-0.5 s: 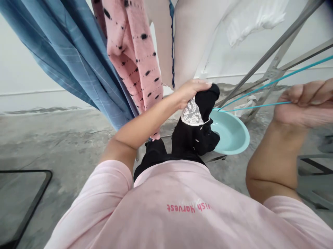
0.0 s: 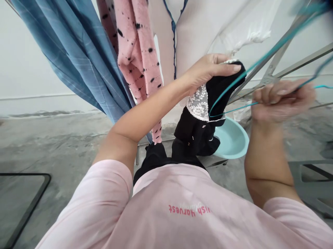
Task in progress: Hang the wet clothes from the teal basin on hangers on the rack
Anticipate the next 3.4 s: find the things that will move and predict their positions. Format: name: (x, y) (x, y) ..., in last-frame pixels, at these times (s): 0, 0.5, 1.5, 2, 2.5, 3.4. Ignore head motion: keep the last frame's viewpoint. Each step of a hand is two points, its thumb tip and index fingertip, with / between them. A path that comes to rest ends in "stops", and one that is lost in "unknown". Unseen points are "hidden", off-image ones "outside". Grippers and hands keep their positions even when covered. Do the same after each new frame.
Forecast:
black garment with white lace collar: (203, 118) (200, 129) (192, 137) (192, 138) (190, 139) (193, 146)
teal wire hanger: (276, 73) (237, 113) (220, 131) (222, 129) (216, 127) (220, 135)
left hand: (239, 69)/(238, 74) (207, 101)/(202, 101) (184, 114)/(184, 111) (178, 112)/(178, 110) (169, 110)/(168, 106) (189, 128)/(192, 119)
right hand: (320, 83)/(282, 100) (247, 114)/(240, 120) (229, 132)/(227, 137) (236, 135)/(230, 137) (227, 130)/(222, 135) (217, 134)/(220, 140)

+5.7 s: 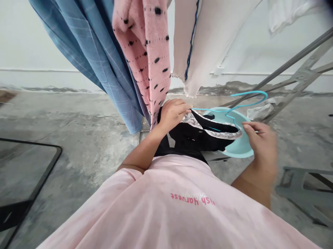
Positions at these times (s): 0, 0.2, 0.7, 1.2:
right hand: (245, 127)/(242, 125) (239, 129)/(236, 128) (235, 130)/(237, 137) (262, 125)/(257, 130)

